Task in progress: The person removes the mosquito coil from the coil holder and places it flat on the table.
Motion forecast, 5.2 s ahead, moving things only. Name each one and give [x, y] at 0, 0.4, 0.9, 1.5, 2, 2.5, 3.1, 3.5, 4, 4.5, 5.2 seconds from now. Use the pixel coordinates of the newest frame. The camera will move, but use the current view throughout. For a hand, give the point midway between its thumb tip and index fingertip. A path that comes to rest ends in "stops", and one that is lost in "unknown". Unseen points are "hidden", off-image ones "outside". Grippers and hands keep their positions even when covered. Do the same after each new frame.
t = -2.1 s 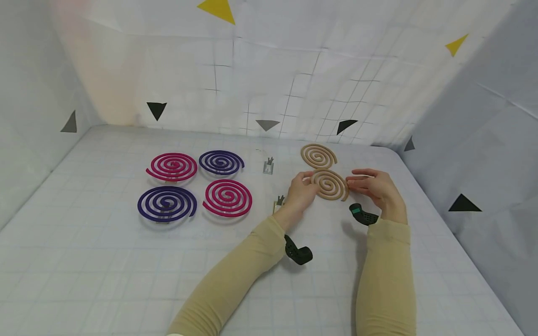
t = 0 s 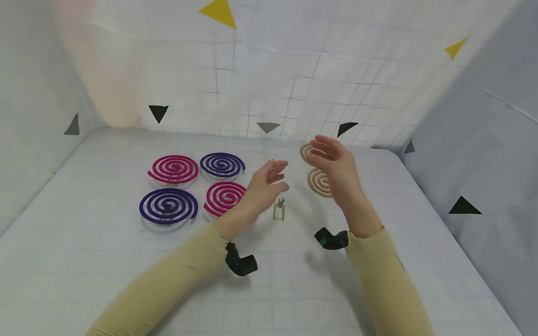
pink mosquito coil: [227, 199] [227, 199] [227, 199] [227, 199] [227, 199] [227, 199] [227, 199] [228, 199] [230, 197] [233, 196] [241, 192]
left hand: [294, 173] [245, 175] [223, 173] [221, 178] stops
right hand: [316, 145] [288, 162] [274, 175] [265, 185] [260, 192] [258, 197] [256, 199] [257, 199] [258, 197] [260, 194] [270, 189]

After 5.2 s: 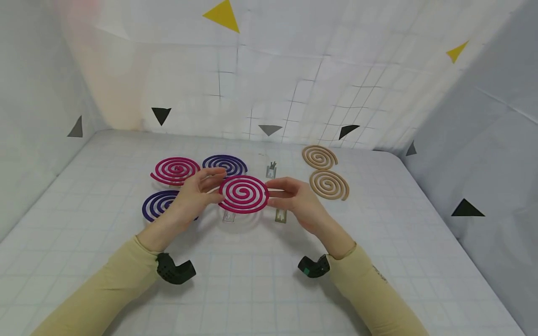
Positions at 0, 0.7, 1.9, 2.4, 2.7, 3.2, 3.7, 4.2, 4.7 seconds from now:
pink mosquito coil: [244, 194] [277, 183] [330, 189] [331, 202] [332, 208] [336, 213] [337, 216] stops
left hand: [229, 183] [266, 175] [323, 178] [323, 193] [324, 198] [327, 204] [331, 208] stops
right hand: [272, 192] [307, 177] [356, 182] [355, 193] [354, 199] [359, 205] stops

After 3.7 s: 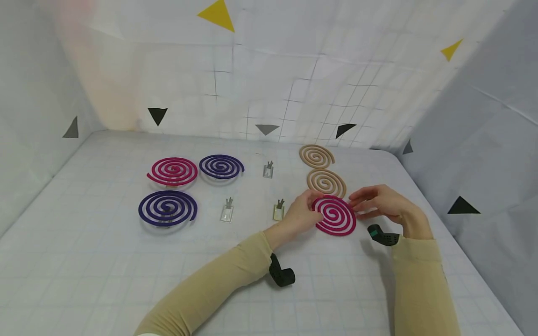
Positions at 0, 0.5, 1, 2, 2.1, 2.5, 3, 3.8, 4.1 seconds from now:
left hand: [328, 206] [328, 206] [328, 206] [326, 204] [326, 204] [325, 204] [325, 204] [306, 166] [264, 147]
right hand: [357, 202] [357, 202] [358, 202] [357, 198] [357, 199] [358, 197] [357, 189] [342, 153] [312, 142]

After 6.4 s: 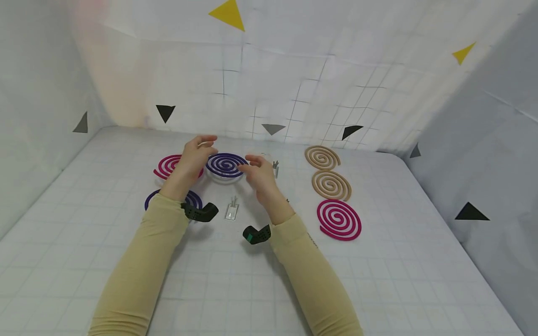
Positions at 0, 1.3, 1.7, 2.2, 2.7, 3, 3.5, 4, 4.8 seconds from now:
purple mosquito coil: [227, 165] [227, 165] [227, 166] [227, 163] [227, 163] [229, 161] [234, 155] [235, 151] [235, 148]
right hand: [248, 161] [247, 164] [247, 164] [247, 164] [248, 163] [251, 162] [260, 156] [262, 153] [261, 151]

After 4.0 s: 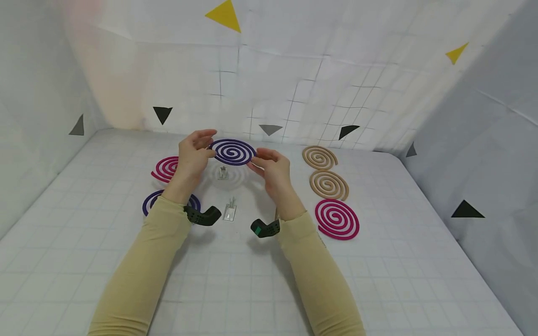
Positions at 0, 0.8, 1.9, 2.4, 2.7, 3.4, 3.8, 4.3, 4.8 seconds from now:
purple mosquito coil: [232, 152] [233, 148] [242, 148] [253, 147] [263, 149] [294, 149] [309, 148] [326, 151] [336, 150]
left hand: [219, 142] [219, 138] [228, 144] [239, 146] [249, 151] [283, 150] [300, 149] [316, 151] [327, 151]
right hand: [260, 154] [259, 151] [269, 147] [281, 148] [290, 149] [320, 150] [337, 151] [353, 154] [364, 153]

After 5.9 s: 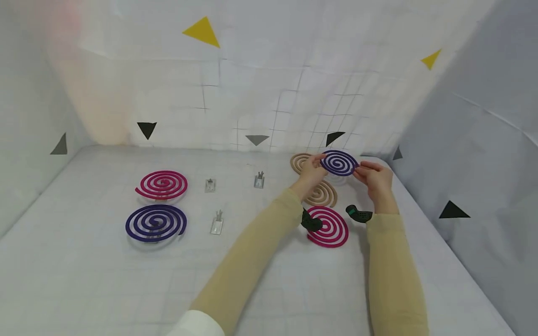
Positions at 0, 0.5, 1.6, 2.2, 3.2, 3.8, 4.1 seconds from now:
left hand: [331, 165] [334, 171] [338, 173] [339, 173] [330, 169] [278, 181] [242, 185]
right hand: [366, 165] [366, 171] [365, 171] [363, 169] [359, 150] [322, 140] [297, 149]

